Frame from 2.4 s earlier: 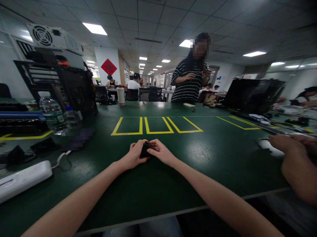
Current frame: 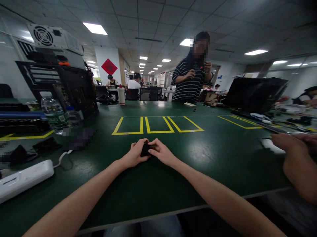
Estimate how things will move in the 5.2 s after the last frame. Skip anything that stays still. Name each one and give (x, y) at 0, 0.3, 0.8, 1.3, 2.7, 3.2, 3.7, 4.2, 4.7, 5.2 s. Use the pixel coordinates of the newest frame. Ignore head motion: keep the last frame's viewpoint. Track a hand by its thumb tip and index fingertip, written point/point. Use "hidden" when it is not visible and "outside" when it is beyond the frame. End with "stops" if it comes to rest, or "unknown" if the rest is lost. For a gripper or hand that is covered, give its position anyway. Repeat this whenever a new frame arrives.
small black plastic device: (145, 149) (145, 149) (145, 149) (146, 148) (94, 177) (37, 195) (142, 148) (147, 152) stops
left hand: (149, 156)/(150, 141) (149, 156)/(150, 142) (148, 157)/(150, 142) (149, 156)/(150, 142) (97, 187)/(102, 163) (44, 206)/(55, 178) (147, 158)/(147, 141) (152, 160)/(153, 143) stops
right hand: (151, 152)/(149, 145) (151, 153)/(149, 145) (151, 155)/(150, 147) (152, 154)/(150, 146) (94, 183)/(98, 169) (33, 206)/(48, 186) (145, 152)/(143, 145) (152, 152)/(150, 147) (151, 151)/(150, 146) (151, 149)/(151, 147)

